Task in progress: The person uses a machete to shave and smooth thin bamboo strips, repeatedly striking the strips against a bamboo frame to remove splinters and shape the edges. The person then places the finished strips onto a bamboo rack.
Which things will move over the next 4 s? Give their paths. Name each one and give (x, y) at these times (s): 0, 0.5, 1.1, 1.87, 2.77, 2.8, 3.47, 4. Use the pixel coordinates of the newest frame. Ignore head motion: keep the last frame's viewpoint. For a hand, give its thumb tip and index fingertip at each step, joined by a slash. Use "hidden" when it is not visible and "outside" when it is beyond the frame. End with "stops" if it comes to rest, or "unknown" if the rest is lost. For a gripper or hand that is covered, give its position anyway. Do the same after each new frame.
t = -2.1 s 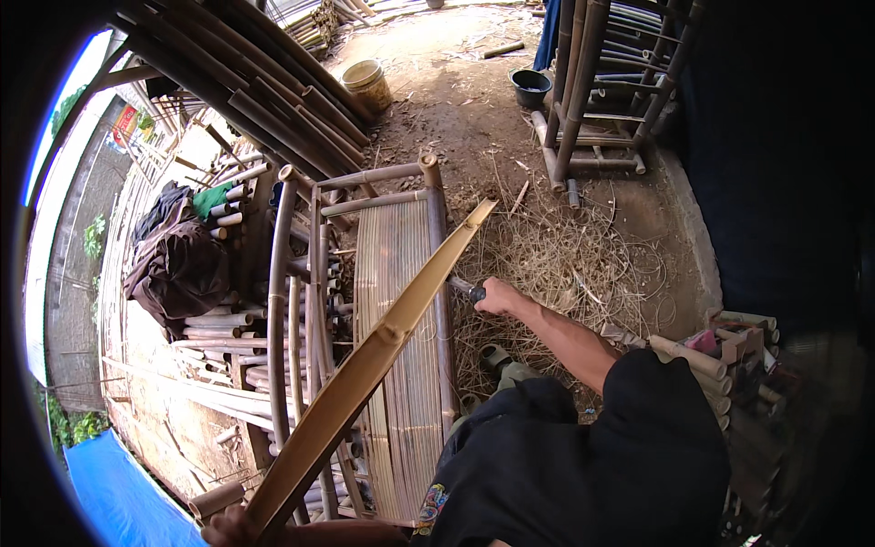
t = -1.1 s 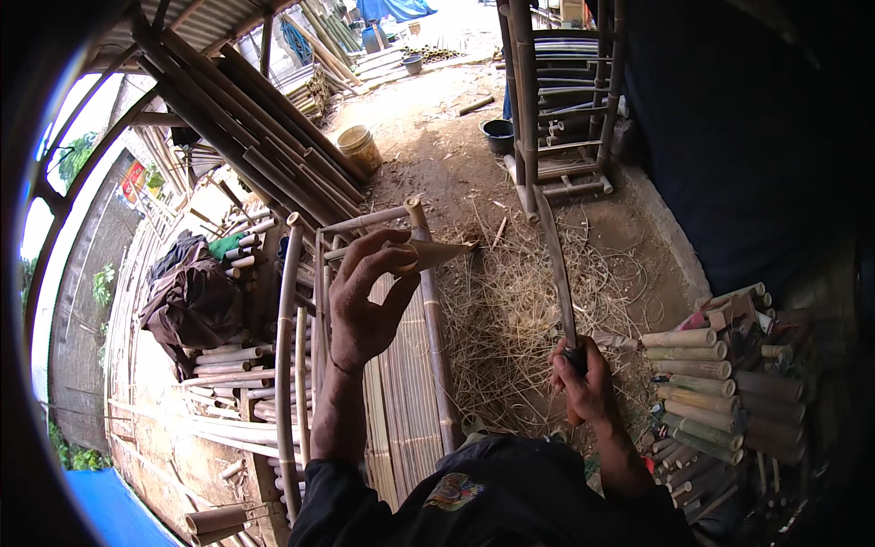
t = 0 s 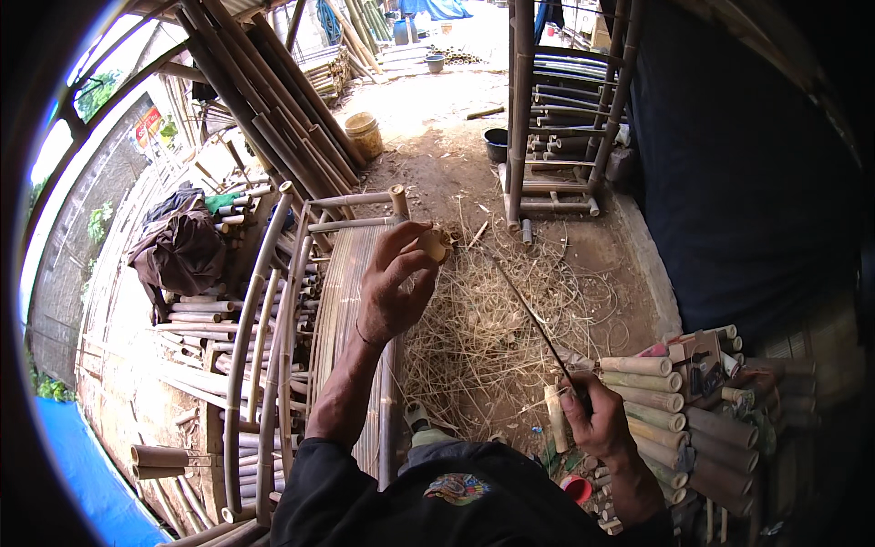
machete with wooden handle: (541, 332) (508, 348) (524, 343) (457, 277) (485, 265) (486, 262) (494, 226) (445, 107)
long half-split bamboo pole: (436, 245) (439, 257) (445, 260) (465, 262) (481, 260) (482, 259) (487, 230) (408, 129)
left hand: (433, 264)/(431, 255) (435, 280)/(437, 269) (444, 277)/(442, 265) (465, 300)/(462, 292) (483, 289)/(486, 280) (482, 287)/(484, 276) (528, 73)/(505, 46) (431, 15)/(420, 11)
right hand: (562, 398)/(569, 384) (542, 401)/(552, 384) (568, 401)/(577, 394) (486, 351)/(499, 340) (503, 331)/(515, 328) (504, 329)/(516, 326) (508, 281)/(517, 272) (426, 135)/(449, 149)

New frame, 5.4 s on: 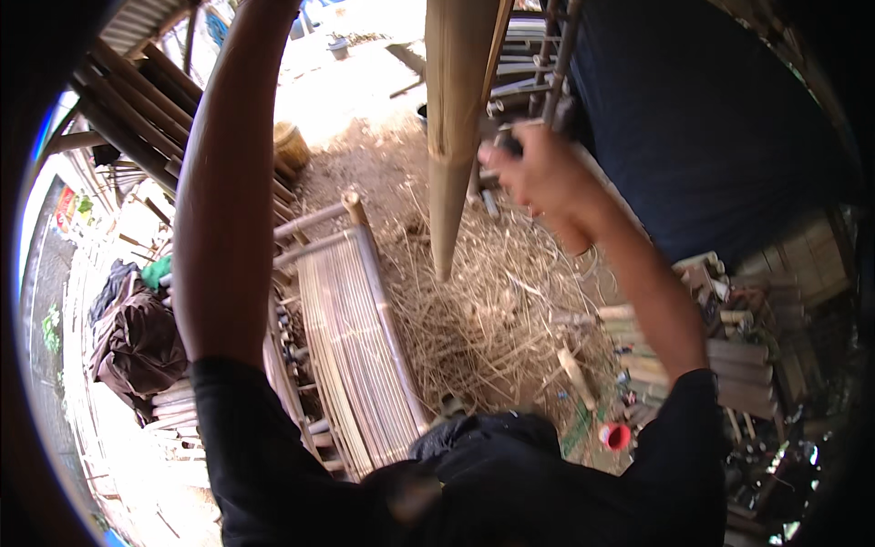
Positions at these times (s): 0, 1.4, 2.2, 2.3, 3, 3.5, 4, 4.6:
machete with wooden handle: (499, 137) (515, 284) (504, 255) (502, 253) (512, 314) (501, 295) (497, 354) (555, 358)
long half-split bamboo pole: (454, 116) (462, 169) (458, 197) (458, 197) (481, 223) (482, 229) (487, 281) (493, 302)
thin bamboo strip: (495, 55) (514, 147) (493, 177) (486, 176) (508, 209) (503, 223) (479, 295) hidden
left hand: outside (509, 108)/(485, 108) (494, 177)/(483, 174) (491, 176)/(480, 176) (509, 229)/(498, 213) (500, 213)/(496, 207) (457, 289)/(458, 285) (350, 273)/(338, 270)
right hand: (493, 148)/(508, 155) (514, 289)/(518, 286) (512, 263)/(520, 258) (505, 263)/(517, 264) (513, 322)/(518, 323) (518, 302)/(519, 299) (514, 369)/(515, 370) (556, 365)/(558, 365)

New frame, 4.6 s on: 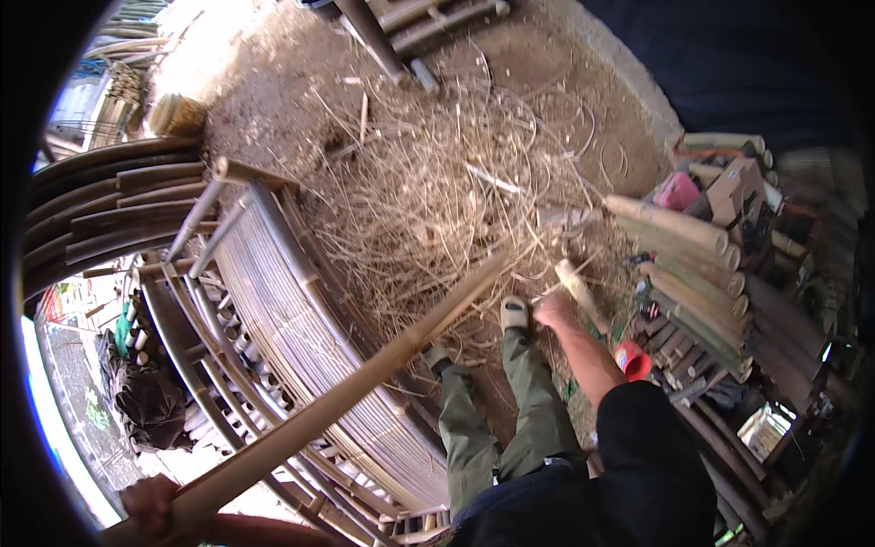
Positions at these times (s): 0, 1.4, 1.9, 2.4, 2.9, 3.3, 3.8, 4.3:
machete with wooden handle: (536, 301) (268, 404) (185, 441) (311, 426) (512, 355) (617, 386) hidden hidden
long half-split bamboo pole: (342, 397) (285, 410) (309, 378) stops
thin bamboo strip: hidden (293, 416) (265, 431) (118, 335) hidden hidden hidden hidden
left hand: (149, 534)/(144, 516) (299, 442)/(288, 438) (245, 416)/(238, 416) unknown
right hand: (538, 313)/(543, 308) (237, 390)/(244, 374) (113, 421)/(122, 354) (349, 488)/(344, 472) (496, 435)/(502, 388) (590, 441)/(594, 409) unknown

